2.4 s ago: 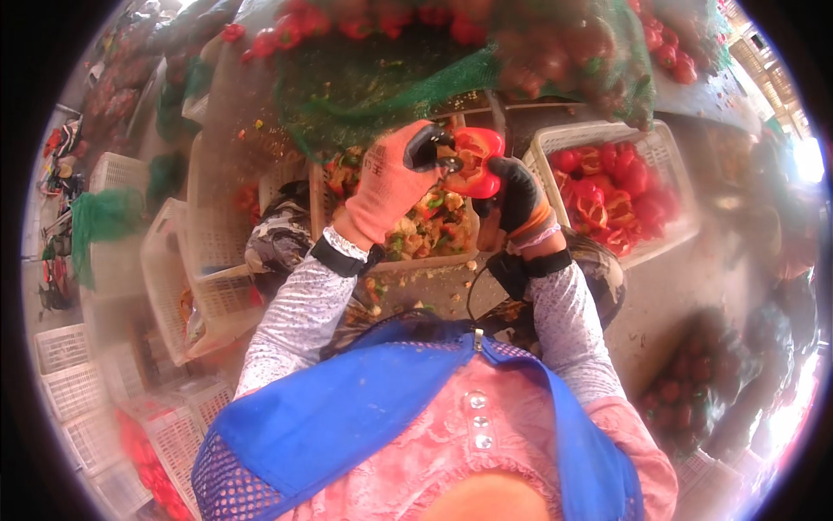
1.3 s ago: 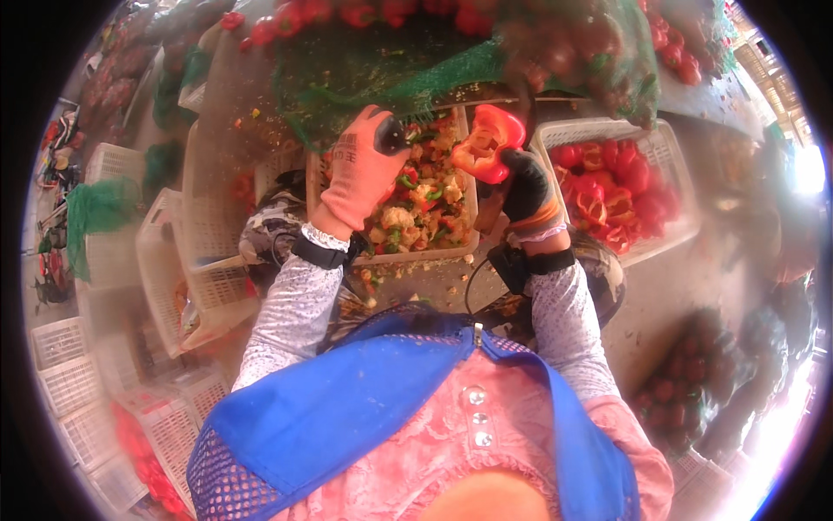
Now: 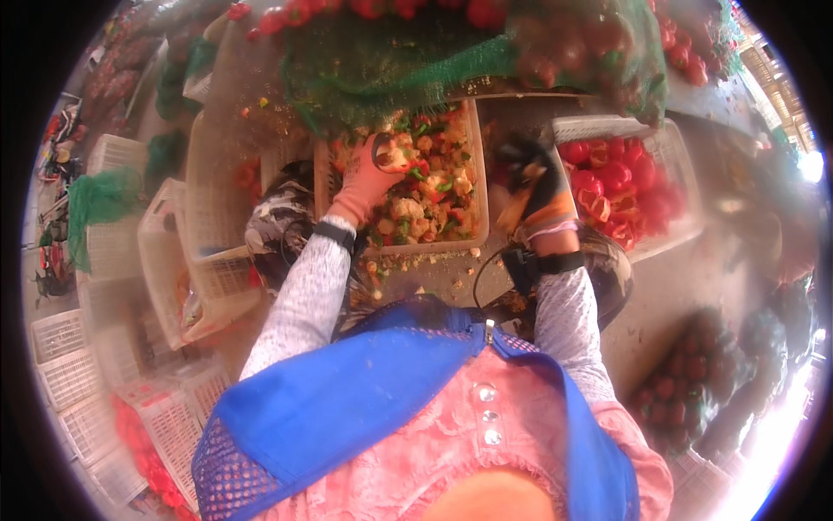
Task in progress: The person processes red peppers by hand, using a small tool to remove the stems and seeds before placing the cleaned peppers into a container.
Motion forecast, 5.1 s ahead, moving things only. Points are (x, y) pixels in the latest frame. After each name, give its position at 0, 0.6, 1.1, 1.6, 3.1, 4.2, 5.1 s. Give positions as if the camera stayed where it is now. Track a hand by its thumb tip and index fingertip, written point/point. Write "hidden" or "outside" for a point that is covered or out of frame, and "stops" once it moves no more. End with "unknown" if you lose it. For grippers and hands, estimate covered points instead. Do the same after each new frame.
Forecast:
curved knife with wooden handle: (523, 189) (480, 184) (481, 185) (473, 208) (472, 176) (570, 177) (379, 94)
red pepper piece with green stem: (397, 152) (461, 173) (458, 194) (452, 202) (463, 208) hidden hidden
red bell pepper: hidden hidden hidden hidden hidden (449, 0) (362, 86)
left hand: (408, 170)/(391, 133) (447, 171)/(462, 132) (445, 192)/(446, 154) (439, 197)/(443, 160) (432, 196)/(442, 177) (462, 9)/outside (376, 103)/(341, 83)
right hand: (542, 141)/(521, 132) (475, 156)/(456, 167) (457, 175)/(444, 168) (455, 175)/(431, 183) (464, 179)/(451, 191) (551, 166)/(555, 147) (375, 104)/(385, 104)

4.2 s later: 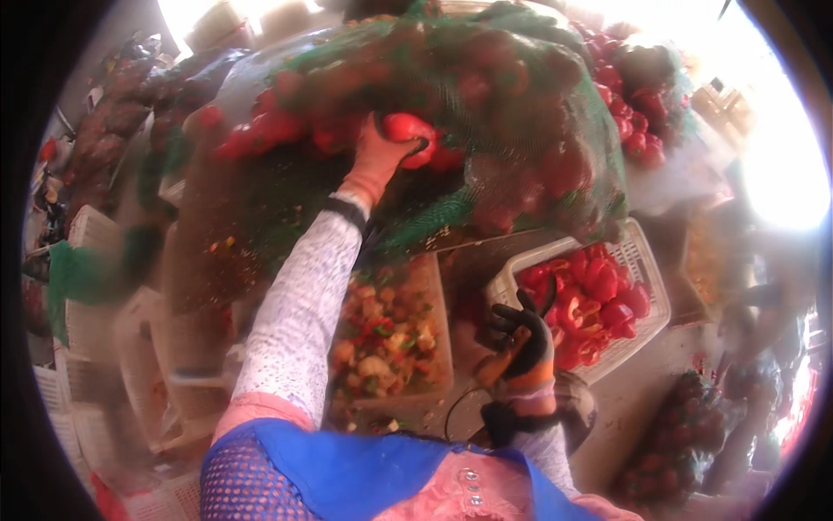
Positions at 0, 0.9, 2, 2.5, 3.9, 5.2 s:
curved knife with wooden handle: (531, 326) (343, 250) (415, 302) (501, 321) (430, 391) (552, 341)
red bell pepper: (410, 138) (326, 240) (328, 302) (354, 299) (407, 372) (588, 309)
left hand: (423, 149)/(393, 110) (340, 258)/(306, 233) (331, 314)/(336, 288) (344, 317)/(362, 296) (393, 388)/(407, 349) (351, 334)/(344, 310)
right hand: (513, 319)/(516, 295) (339, 262)/(349, 259) (416, 307)/(392, 296) (518, 318)/(489, 291) (428, 338)/(393, 348) (599, 326)/(563, 300)

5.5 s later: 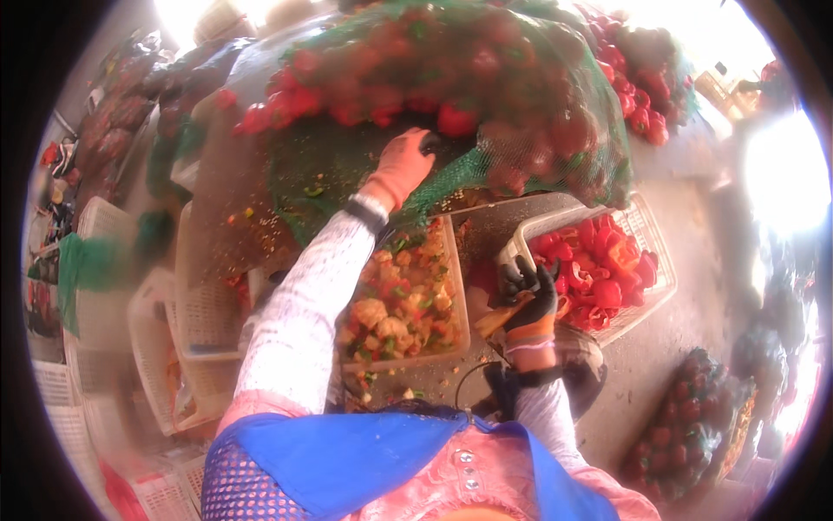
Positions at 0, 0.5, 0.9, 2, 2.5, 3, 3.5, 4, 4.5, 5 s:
curved knife with wooden handle: (523, 300) (537, 288) (532, 286) (395, 241) (370, 226) (368, 221) (363, 216) (385, 223) (372, 230) (400, 244)
red bell pepper: (456, 120) (455, 112) (425, 135) (333, 219) (327, 220) (345, 223) (347, 209) (352, 207) (315, 217) (378, 230)
left hand: (433, 157)/(439, 136) (487, 145)/(491, 116) (471, 128)/(459, 104) (341, 238)/(310, 218) (331, 237)/(293, 210) (354, 245)/(319, 199) (355, 230)/(313, 197) (353, 225)/(321, 198) (328, 243)/(307, 204) (385, 225)/(367, 197)
right hand: (545, 268)/(526, 256) (530, 275)/(512, 266) (524, 278)/(507, 265) (385, 248)/(380, 248) (364, 236)/(368, 246) (358, 229)/(366, 235) (355, 224)/(362, 227) (385, 249)/(388, 246) (360, 254)/(382, 239) (396, 218)/(376, 225)

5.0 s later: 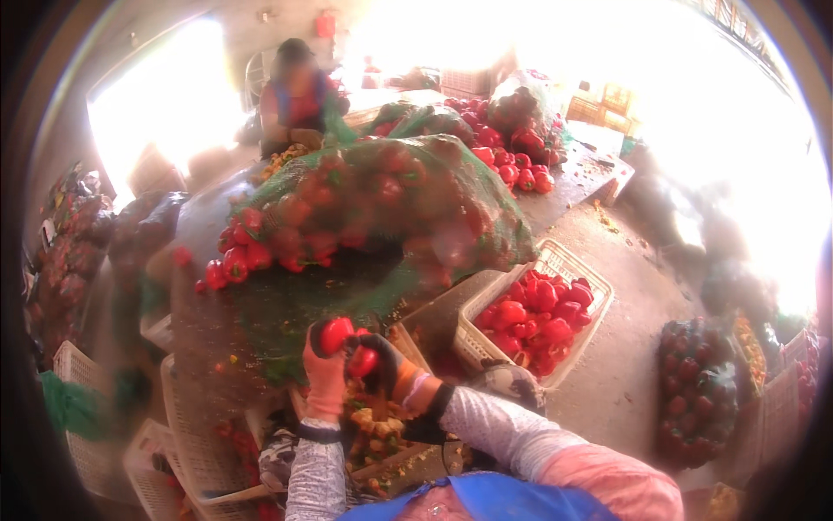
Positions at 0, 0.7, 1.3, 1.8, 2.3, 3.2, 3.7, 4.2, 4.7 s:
curved knife with wooden handle: (369, 353) (411, 357) (407, 355) (434, 320) (439, 320) (477, 304) (493, 310) (508, 316) (523, 322)
red bell pepper: (349, 346) (386, 335) (387, 357) (414, 335) (423, 336) hidden hidden hidden hidden
red pepper half: (336, 333) (306, 309) (306, 309) (306, 309) (306, 309) (294, 307) (412, 332) (423, 318) hidden
left hand: (354, 340)/(333, 324) (368, 343)/(351, 326) (376, 362)/(370, 356) (373, 356)/(350, 336) (422, 344)/(419, 336) (289, 305)/(288, 291) (403, 343)/(394, 329) (443, 347)/(434, 336) (335, 323)/(324, 304)
right hand: (360, 332)/(346, 344) (394, 339)/(379, 330) (397, 347)/(379, 349) (437, 318)/(399, 319) (432, 330)/(411, 340) (460, 320)/(458, 312) (430, 349)/(418, 342) (430, 327)/(408, 329) (541, 296)/(506, 292)

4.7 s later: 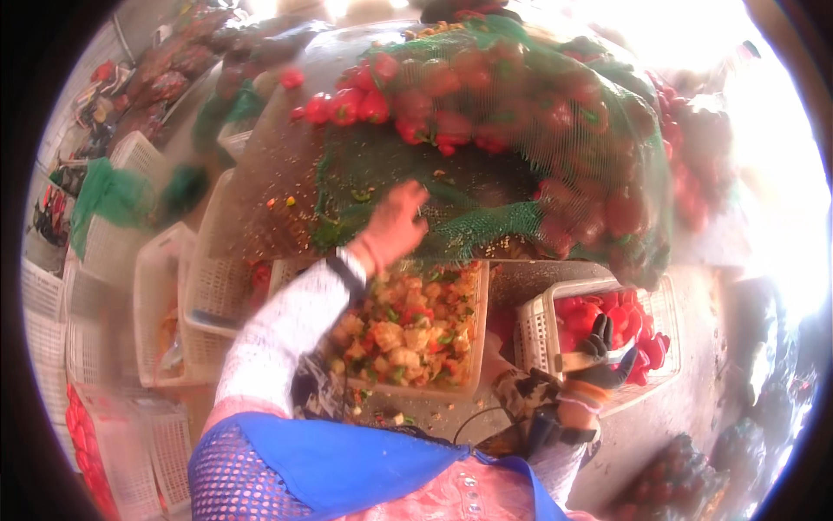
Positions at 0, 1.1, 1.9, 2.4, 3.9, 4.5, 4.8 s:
curved knife with wooden handle: (605, 358) (471, 250) (436, 235) (398, 225) (414, 265) (428, 266) (436, 267)
red bell pepper: hidden (406, 231) (385, 254) (387, 217) (356, 205) (351, 227) (369, 225)
left hand: (424, 223)/(424, 197) (397, 224)/(386, 189) (376, 255)/(391, 216) (391, 236)/(368, 194) (351, 192)/(358, 184) (355, 209)/(356, 201) (366, 243)/(368, 206)
right hand: (639, 347)/(613, 315) (453, 258)/(458, 241) (406, 258)/(413, 231) (393, 238)/(397, 241) (446, 209)/(424, 206) (540, 229)/(562, 220) (606, 259)/(633, 253)

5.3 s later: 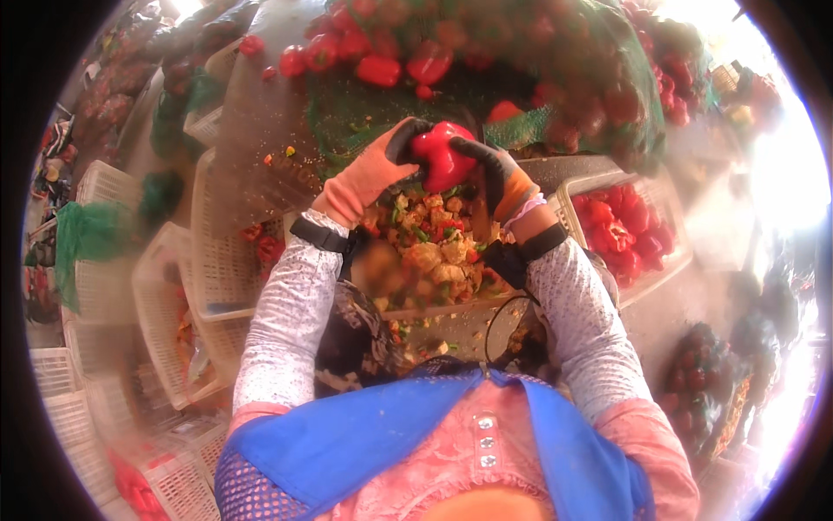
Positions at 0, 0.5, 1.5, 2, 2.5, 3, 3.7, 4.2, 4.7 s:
curved knife with wooden handle: (479, 169) (468, 151) (552, 131) (419, 154) (424, 153) (444, 178) (450, 142) (432, 142) (415, 143)
red bell pepper: (444, 155) (428, 186) hidden hidden hidden hidden hidden hidden hidden
orange-red bell pepper: (505, 112) (505, 112) (442, 108) (389, 146) (253, 134) (154, 278) hidden hidden hidden
red bell pepper: (377, 70) (377, 70) (377, 70) (377, 70) (377, 70) (377, 70) (375, 77) (378, 146) (389, 142)
left hand: (424, 169)/(430, 122) (433, 154)/(426, 147) (431, 111)/(425, 94) (385, 149)/(368, 124) (250, 147)/(249, 127) (159, 266)/(166, 255) (372, 88)/(374, 60) (384, 155)/(362, 124) (397, 162)/(370, 129)
right hand: (463, 138)/(449, 149) (436, 167)/(441, 152) (537, 139)/(537, 130) (416, 165)/(415, 170) (401, 161)/(398, 160) (422, 186)/(420, 183) (437, 154)/(439, 133) (425, 156)/(431, 147) (417, 154)/(419, 148)

